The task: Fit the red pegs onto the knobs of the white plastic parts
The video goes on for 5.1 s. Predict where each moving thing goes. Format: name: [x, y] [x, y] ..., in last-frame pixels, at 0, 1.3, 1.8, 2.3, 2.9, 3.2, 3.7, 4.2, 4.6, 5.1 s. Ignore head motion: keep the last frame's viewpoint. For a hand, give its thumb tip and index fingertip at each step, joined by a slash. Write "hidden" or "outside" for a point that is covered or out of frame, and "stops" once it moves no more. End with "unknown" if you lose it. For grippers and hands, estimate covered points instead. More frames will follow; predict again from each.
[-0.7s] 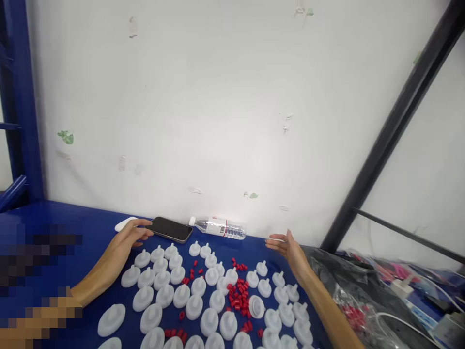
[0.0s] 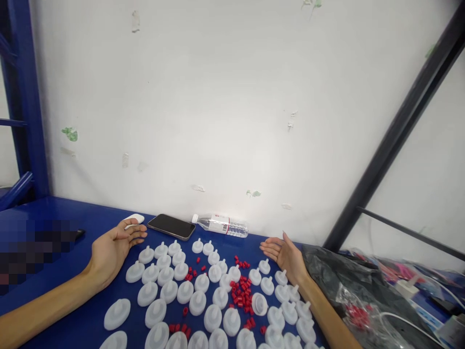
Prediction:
left hand: [130, 235]/[136, 224] [137, 217]/[126, 238] [128, 224]/[134, 227] [130, 226]/[133, 222] [144, 230]/[142, 232] stops
right hand: [279, 230]/[268, 241] [281, 234]/[277, 241] [280, 234]/[276, 241] [282, 234]/[278, 240] [277, 234]/[275, 242] [277, 234]/[274, 242] [275, 234]/[272, 241] stops

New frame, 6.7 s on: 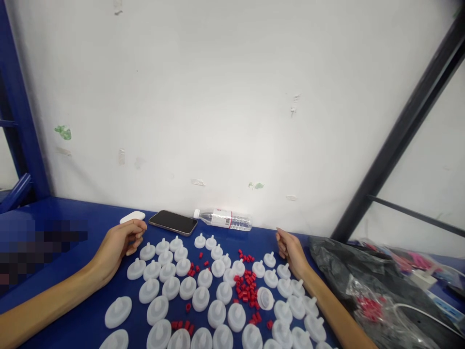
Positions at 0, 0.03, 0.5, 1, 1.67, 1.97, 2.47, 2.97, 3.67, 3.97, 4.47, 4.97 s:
left hand: [144, 228]/[143, 229] [144, 228]/[143, 229] [144, 229]/[143, 229] [144, 229]/[143, 229] [143, 229]/[144, 229] [144, 229]/[143, 230] [143, 230]/[144, 230] [144, 230]/[143, 230] [146, 224]/[143, 229] [150, 221]/[157, 217] [151, 228]/[156, 209] [151, 233]/[154, 211]
right hand: [276, 227]/[274, 236] [276, 227]/[274, 236] [275, 228]/[273, 235] [274, 228]/[273, 236] [274, 228]/[271, 236] [273, 229]/[272, 237] [273, 228]/[272, 237] [273, 229]/[271, 238] [273, 228]/[272, 237] [280, 224]/[274, 229] [290, 221]/[281, 218] [291, 219]/[280, 222]

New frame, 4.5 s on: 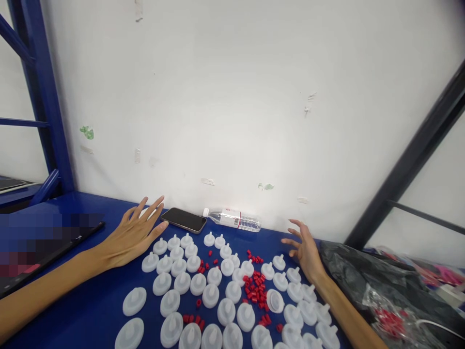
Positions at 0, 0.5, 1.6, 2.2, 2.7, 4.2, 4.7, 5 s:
left hand: [164, 224]/[168, 206] [163, 229]/[166, 208] [160, 219]/[172, 217] [161, 220]/[174, 217] [164, 220]/[172, 227] [169, 223]/[172, 234] [171, 223]/[172, 238] [171, 224]/[172, 239]
right hand: [301, 224]/[292, 220] [302, 222]/[290, 224] [289, 228]/[284, 237] [287, 228]/[283, 239] [288, 228]/[285, 239] [284, 229]/[281, 238] [281, 231]/[279, 239] [281, 231]/[279, 239]

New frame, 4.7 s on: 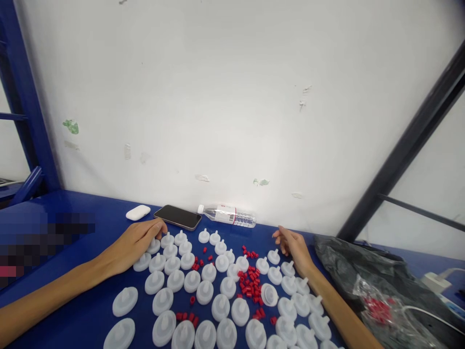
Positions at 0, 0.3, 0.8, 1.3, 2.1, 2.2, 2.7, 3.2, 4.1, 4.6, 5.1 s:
white plastic part with knob: [153, 246] [153, 246] [153, 246] [153, 246] hidden hidden hidden hidden [151, 233] [163, 236] [177, 246]
left hand: [163, 221]/[165, 236] [164, 222]/[165, 237] [163, 222]/[165, 237] [164, 222]/[164, 237] [164, 223]/[165, 240] [163, 223]/[165, 240] [154, 216]/[159, 231] [144, 211]/[146, 233] [173, 227]/[171, 223] [172, 239]/[177, 224] [179, 252]/[192, 234]
right hand: [276, 226]/[274, 234] [276, 226]/[274, 234] [275, 227]/[273, 235] [274, 227]/[273, 234] [273, 227]/[272, 236] [273, 227]/[272, 236] [275, 226]/[273, 235] [250, 243]/[253, 245] [241, 258]/[239, 261] [245, 274]/[244, 275] [246, 287]/[246, 291]

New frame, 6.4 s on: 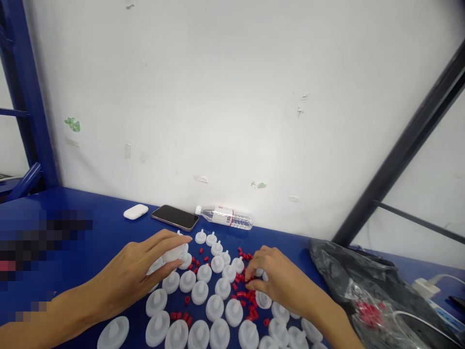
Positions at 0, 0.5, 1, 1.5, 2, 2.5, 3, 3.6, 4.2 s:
white plastic part with knob: [174, 253] [175, 253] [193, 279] [193, 284] [198, 283] [199, 285] [178, 252] [161, 225] [156, 223]
small red peg: hidden hidden [211, 285] [212, 287] [202, 306] [194, 313] hidden hidden hidden
left hand: [179, 259]/[191, 239] [177, 261]/[196, 244] [187, 286]/[204, 271] [185, 290]/[207, 272] [186, 294]/[209, 265] [187, 332]/[201, 273] unknown
right hand: [249, 282]/[246, 286] [246, 265]/[240, 272] [214, 288]/[212, 284] [214, 289]/[213, 288] [203, 310]/[206, 310] [197, 317]/[200, 318] [203, 307]/[198, 311] [204, 309]/[199, 317] [204, 310]/[197, 321]

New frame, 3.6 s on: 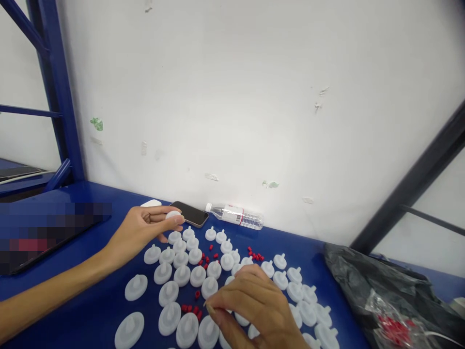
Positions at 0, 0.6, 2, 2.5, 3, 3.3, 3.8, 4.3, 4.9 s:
white plastic part with knob: [174, 219] [169, 217] [203, 316] [202, 318] [201, 316] [181, 235] [161, 226] stops
small red peg: hidden hidden outside outside outside hidden hidden hidden [160, 221]
left hand: [186, 216]/[182, 212] [177, 210]/[178, 213] outside/[208, 317] outside unknown
right hand: [215, 304]/[210, 311] [214, 305]/[207, 315] outside/[188, 279] outside/[188, 284] outside/[187, 283] [217, 290]/[218, 261] [249, 259]/[246, 266] [252, 280]/[244, 286] [249, 277]/[244, 288]

